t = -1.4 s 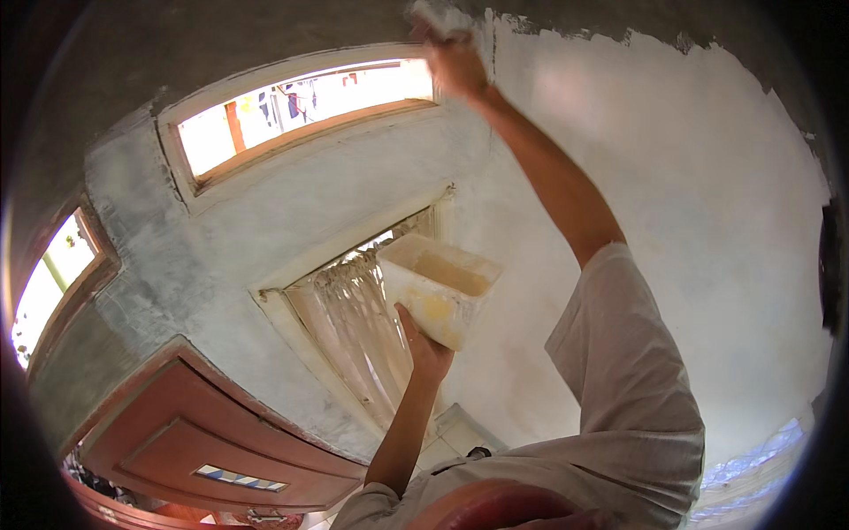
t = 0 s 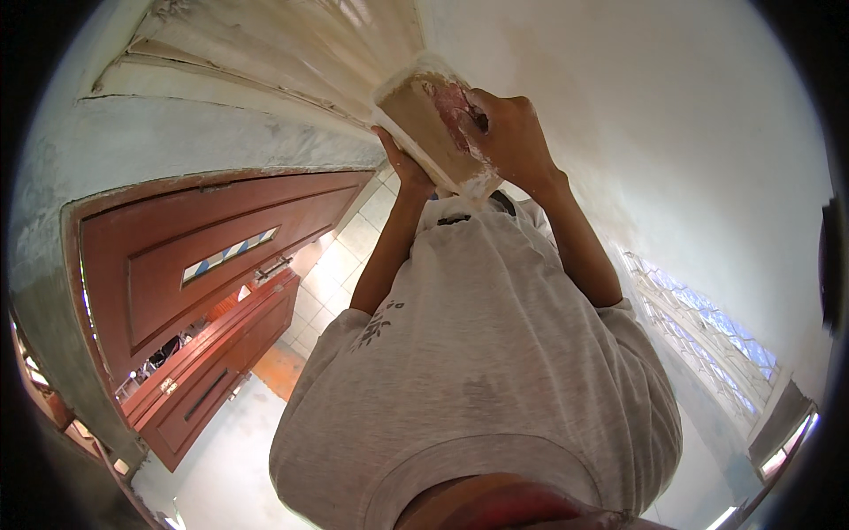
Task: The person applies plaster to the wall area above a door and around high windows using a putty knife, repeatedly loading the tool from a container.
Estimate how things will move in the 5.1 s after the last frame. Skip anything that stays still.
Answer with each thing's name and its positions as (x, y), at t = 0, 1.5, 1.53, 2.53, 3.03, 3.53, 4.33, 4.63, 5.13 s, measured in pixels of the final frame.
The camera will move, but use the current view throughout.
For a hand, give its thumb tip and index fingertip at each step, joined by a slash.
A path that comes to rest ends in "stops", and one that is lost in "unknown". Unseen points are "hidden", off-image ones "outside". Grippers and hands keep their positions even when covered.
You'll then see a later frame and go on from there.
white plastic plaster tub: (427, 129) (452, 103) (450, 99) hidden hidden hidden hidden outside outside
red putty knife: (452, 114) (529, 87) (530, 81) hidden hidden hidden hidden hidden hidden
left hand: (371, 129)/(410, 102) (397, 104)/(434, 86) (395, 102)/(432, 84) unknown
right hand: (457, 120)/(457, 108) (562, 95)/(552, 79) (563, 91)/(552, 75) unknown

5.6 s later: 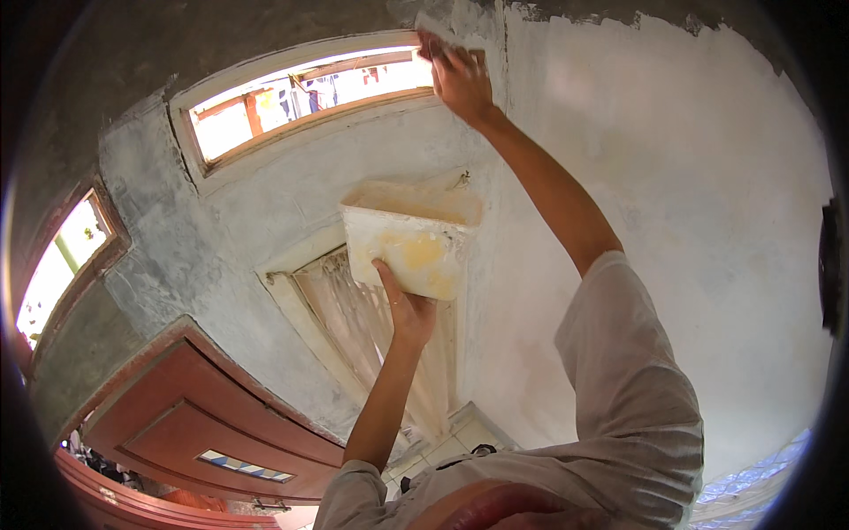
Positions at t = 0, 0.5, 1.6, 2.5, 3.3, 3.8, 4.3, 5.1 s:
white plastic plaster tub: (409, 238) (412, 239) (432, 309) (481, 402) (475, 398) (475, 403) stops
red putty knife: (431, 36) (470, 22) (476, 233) (492, 412) (473, 397) (494, 392) (491, 392) (471, 408)
left hand: (376, 262)/(402, 239) (381, 264)/(408, 240) (378, 323)/(405, 298) (434, 397)/(466, 387) (440, 397)/(467, 386) (442, 395)/(469, 384) (440, 394)/(472, 384) (435, 404)/(464, 399)
right hand: (440, 61)/(440, 57) (479, 40)/(476, 24) (500, 224)/(497, 219) (491, 406)/(492, 401) (482, 403)/(484, 399) (493, 398)/(493, 396) (493, 399)/(498, 397) (478, 409)/(484, 410)

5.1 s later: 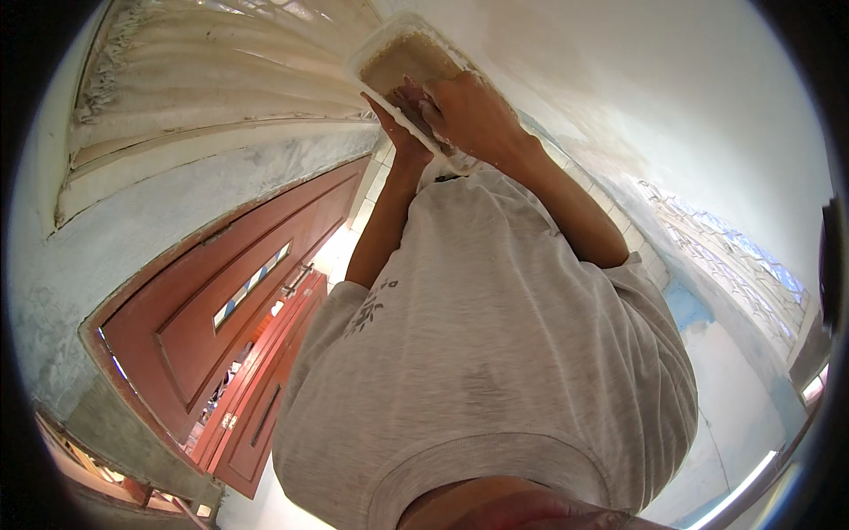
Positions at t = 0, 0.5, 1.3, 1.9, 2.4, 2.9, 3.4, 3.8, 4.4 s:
white plastic plaster tub: (414, 82) (412, 78) (423, 97) (428, 92) (440, 90) (448, 85) (431, 71) (437, 68) hidden
red putty knife: (414, 103) (403, 102) (440, 84) (453, 64) (474, 93) (482, 72) (508, 79) (526, 51) hidden
left hand: (368, 101)/(405, 79) (359, 101)/(398, 67) (366, 101)/(402, 67) (363, 95)/(404, 62) (372, 88)/(414, 60) (382, 84)/(420, 60) (377, 78)/(418, 52) (370, 85)/(415, 55) unknown
right hand: (425, 103)/(435, 99) (420, 100)/(429, 98) (445, 91)/(441, 80) (476, 75)/(484, 72) (493, 91)/(498, 85) (509, 82)/(513, 75) (549, 85)/(536, 62) (563, 49)/(561, 29) unknown

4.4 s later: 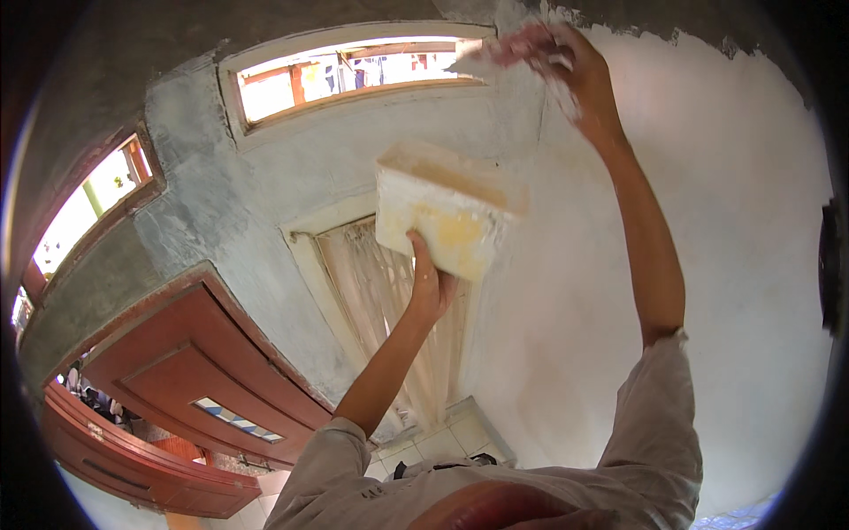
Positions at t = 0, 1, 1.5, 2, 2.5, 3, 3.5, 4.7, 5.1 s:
white plastic plaster tub: (444, 212) (425, 149) (438, 143) (446, 136) (443, 139) stops
red putty knife: (488, 57) (428, 0) outside outside (429, 3) outside outside outside outside
left hand: (412, 230)/(444, 213) (414, 163)/(417, 158) (432, 153)/(416, 155) (441, 148)/(429, 153) unknown
right hand: (536, 52)/(538, 36) outside outside outside outside outside outside outside outside

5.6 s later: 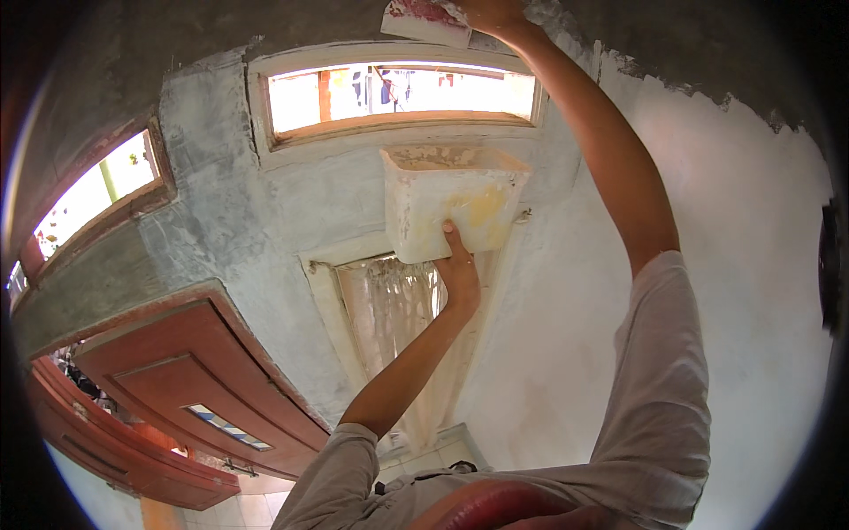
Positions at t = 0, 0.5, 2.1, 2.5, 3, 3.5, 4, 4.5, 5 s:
white plastic plaster tub: (452, 201) (454, 199) (454, 200) (444, 202) (472, 197) (427, 207) (398, 195) (398, 192) (398, 201)
red putty knife: (427, 21) (479, 3) hidden (469, 22) (471, 11) (407, 0) outside outside outside
left hand: (446, 221)/(435, 213) (446, 219)/(436, 208) (450, 217)/(437, 208) (443, 216)/(436, 208) (447, 215)/(441, 207) (416, 228)/(416, 214) (380, 217)/(384, 204) (382, 214)/(385, 201) (374, 227)/(383, 209)
right hand: outside outside outside (490, 2)/outside outside outside outside outside outside

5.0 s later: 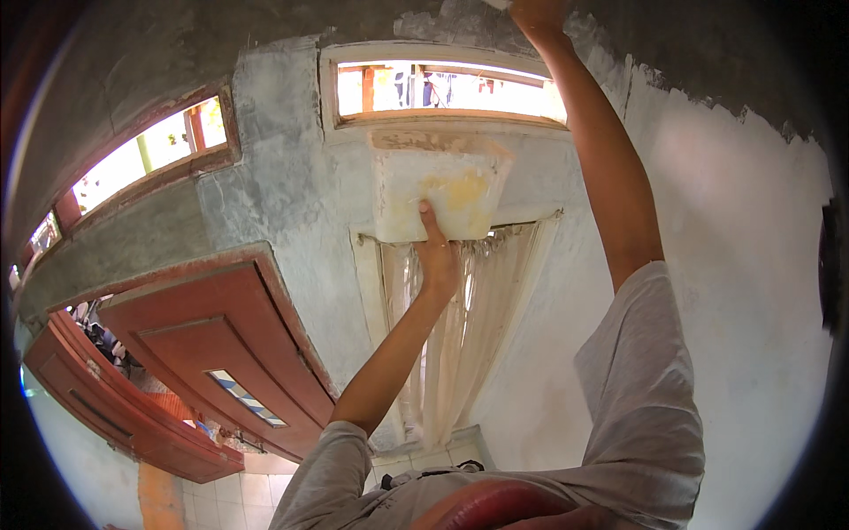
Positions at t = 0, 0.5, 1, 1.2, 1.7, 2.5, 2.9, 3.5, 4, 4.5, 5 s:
white plastic plaster tub: (438, 185) (424, 344) (456, 415) (458, 414) (442, 317) (400, 226) (404, 222) (372, 234) (370, 233) (370, 233) hidden
red putty knife: (499, 4) (513, 314) (525, 415) (525, 417) (563, 251) (486, 69) (446, 9) outside (384, 5) (395, 1) outside
left hand: (416, 205)/(423, 194) (389, 350)/(419, 334) (427, 403)/(455, 400) (430, 398)/(458, 399) (399, 337)/(427, 326) (369, 258)/(387, 239) (382, 250)/(392, 237) (347, 264)/(361, 244) stops
right hand: outside (564, 306)/(545, 278) (547, 422)/(549, 411) (547, 431)/(546, 426) (568, 238)/(573, 217) outside outside outside outside outside outside

